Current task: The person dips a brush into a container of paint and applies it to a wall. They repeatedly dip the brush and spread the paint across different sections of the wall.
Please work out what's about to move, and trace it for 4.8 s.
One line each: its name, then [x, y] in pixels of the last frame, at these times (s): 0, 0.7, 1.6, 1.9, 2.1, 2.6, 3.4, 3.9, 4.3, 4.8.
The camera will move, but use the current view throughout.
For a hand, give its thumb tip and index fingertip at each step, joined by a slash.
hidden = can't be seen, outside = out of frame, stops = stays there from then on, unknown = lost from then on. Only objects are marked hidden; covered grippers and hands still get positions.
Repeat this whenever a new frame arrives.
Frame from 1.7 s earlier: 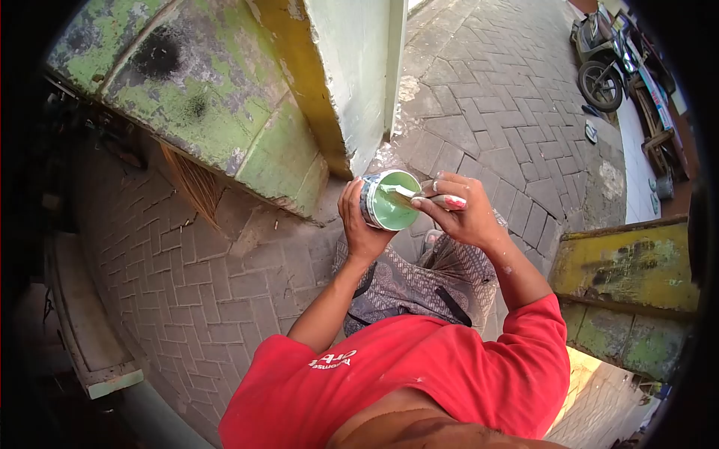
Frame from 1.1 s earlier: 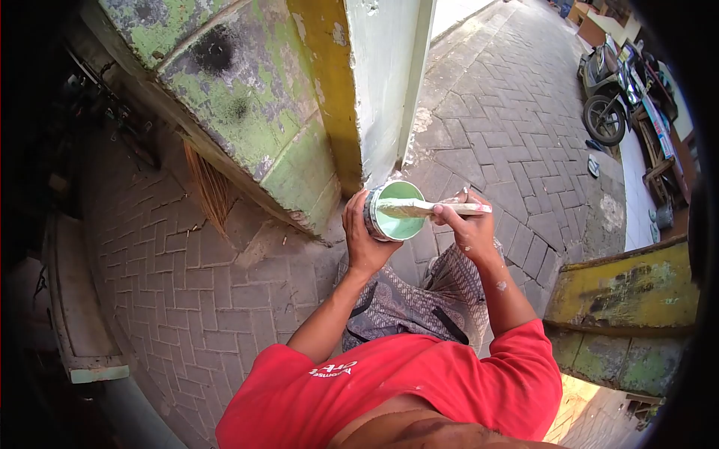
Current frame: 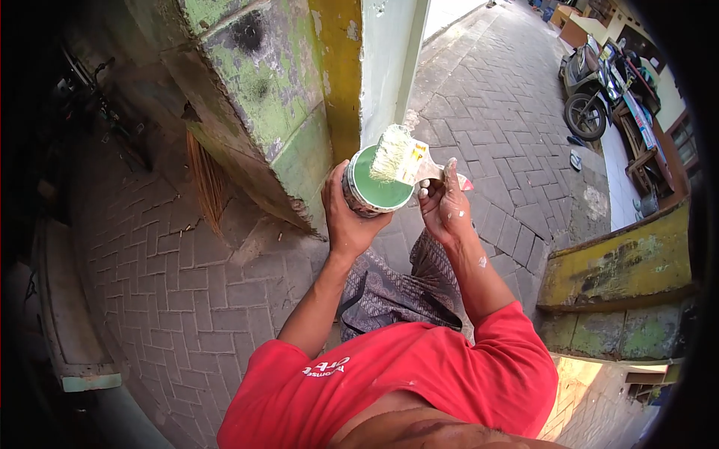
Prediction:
small can of green paint: [377, 181] [370, 153] [348, 167] [340, 170] [342, 171] [336, 179] [305, 35] hidden hidden hidden
flat paintbrush: [416, 164] [412, 127] [328, 10] outside outside [308, 33] hidden hidden hidden hidden
left hand: [388, 209]/[347, 163] [384, 184]/[337, 138] [368, 195]/[313, 163] [359, 197]/[305, 169] [361, 199]/[308, 169] [357, 206]/[304, 177] [360, 87]/[230, 39] unknown
right hand: [453, 162]/[433, 167] [447, 128]/[426, 135] [335, 39]/[316, 27] outside unknown

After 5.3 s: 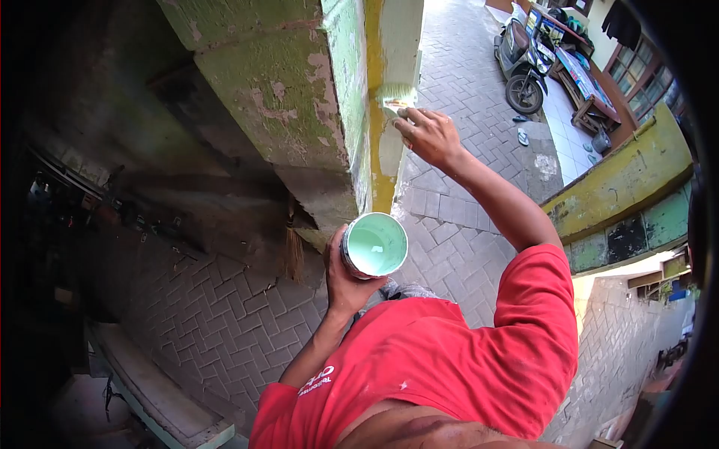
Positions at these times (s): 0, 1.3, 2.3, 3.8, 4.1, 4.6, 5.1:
small can of green paint: [374, 246] [380, 237] [383, 232] [367, 245] stops
flat paintbrush: [397, 106] [403, 38] outside [408, 6] [386, 67] [393, 97] [416, 33]
left hand: [384, 271]/[345, 229] [391, 265]/[353, 221] [390, 258]/[356, 213] [380, 273]/[341, 231] stops
right hand: [403, 130]/[394, 121] [405, 72]/[397, 59] [422, 13]/[410, 2] [398, 12]/[404, 5] [397, 85]/[388, 71] [397, 114]/[399, 109] [405, 45]/[413, 41]

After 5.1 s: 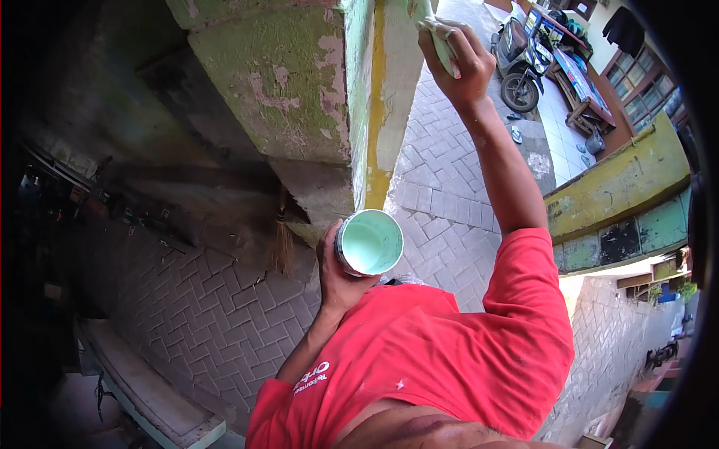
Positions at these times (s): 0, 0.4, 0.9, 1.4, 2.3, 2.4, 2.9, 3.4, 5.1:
flat paintbrush: [433, 25] [407, 84] [392, 87] [395, 77] [439, 6] [417, 8] [400, 44] [410, 57] hidden
left hand: [380, 271]/[340, 224] [372, 268]/[328, 221] [374, 271]/[331, 223] [376, 268]/[333, 219] [380, 274]/[338, 225] [381, 275]/[339, 225] [386, 278]/[347, 229] [392, 273]/[354, 229] unknown
right hand: [420, 36]/[429, 32] [405, 100]/[411, 94] [401, 108]/[393, 95] [406, 100]/[395, 82] outside [415, 21]/[421, 14] [413, 69]/[403, 53] [416, 76]/[412, 64] unknown

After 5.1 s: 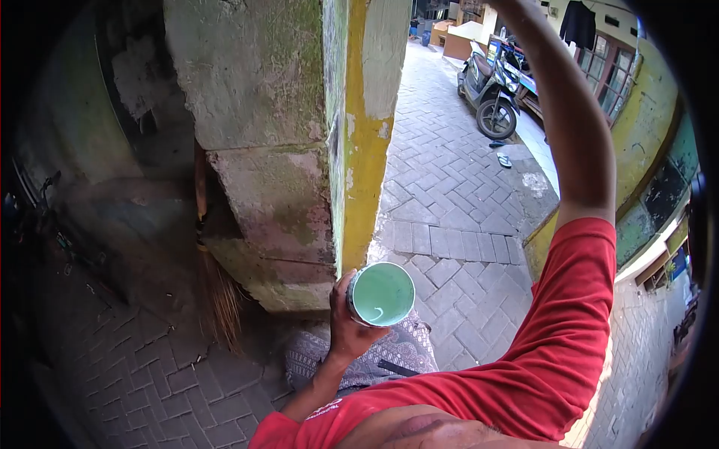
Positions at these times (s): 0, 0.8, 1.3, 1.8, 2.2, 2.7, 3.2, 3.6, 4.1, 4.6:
small can of green paint: hidden [369, 301] [364, 302] [358, 306] [361, 310] [357, 309] [354, 307] [353, 310] stops
flat paintbrush: hidden [387, 26] [385, 25] [384, 24] outside [390, 18] [381, 21] [375, 23] [379, 1] outside

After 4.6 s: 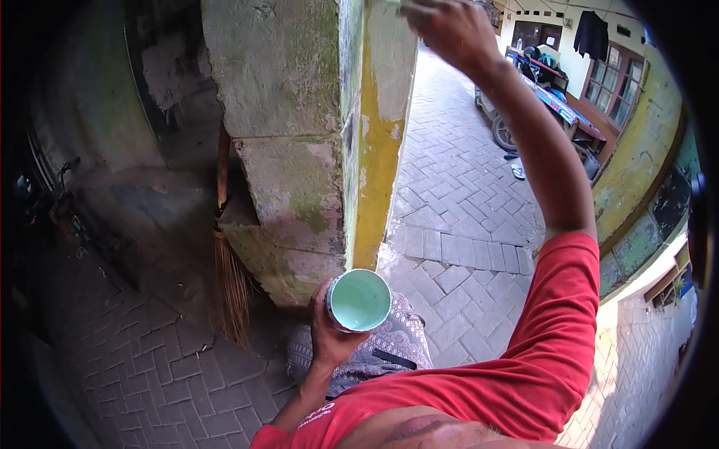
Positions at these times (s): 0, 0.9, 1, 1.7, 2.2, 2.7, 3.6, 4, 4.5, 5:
small can of green paint: [358, 301] [359, 305] [360, 303] [359, 307] [355, 308] [365, 306] [382, 297] [381, 297] [370, 306] [364, 306]
flat paintbrush: [398, 4] [392, 94] [391, 94] [389, 95] [385, 166] [401, 81] [395, 148] [386, 181] [396, 95] [390, 98]
left hand: [373, 330]/[332, 284] [372, 331]/[333, 287] [375, 331]/[336, 286] [371, 333]/[332, 287] [368, 334]/[331, 289] [375, 333]/[342, 286] [394, 325]/[367, 275] [392, 325]/[363, 278] [381, 332]/[349, 286] [375, 335]/[340, 287]
right hand: [411, 22]/[404, 20] [390, 94]/[385, 92] [404, 38]/[401, 33] [390, 99]/[386, 98] [392, 190]/[385, 182] [419, 106]/[414, 101] [401, 177]/[393, 168] [400, 190]/[390, 186] [397, 131]/[390, 121] [394, 104]/[391, 101]

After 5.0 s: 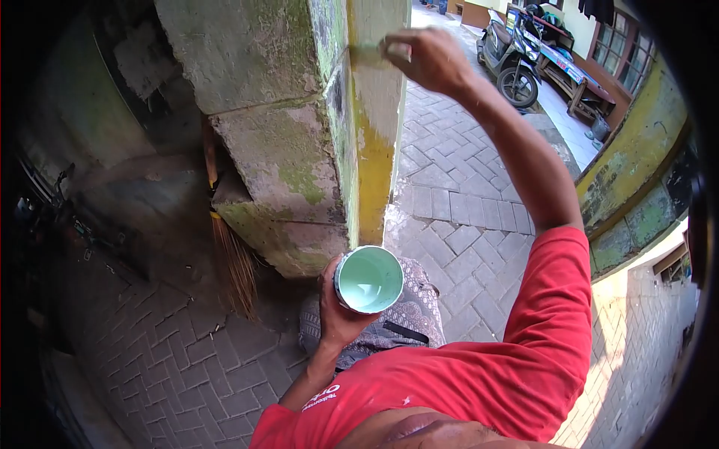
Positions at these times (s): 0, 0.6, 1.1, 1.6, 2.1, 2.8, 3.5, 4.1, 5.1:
flat paintbrush: [382, 51] [386, 68] [383, 37] outside [369, 38] [390, 33] [369, 127] [384, 107] [416, 227]
right hand: [387, 57]/[384, 54] [393, 106]/[384, 95] outside [368, 1]/outside [368, 52]/[369, 44] [383, 47]/[389, 42] [371, 143]/[373, 138] [386, 143]/[378, 127] [430, 226]/[437, 215]

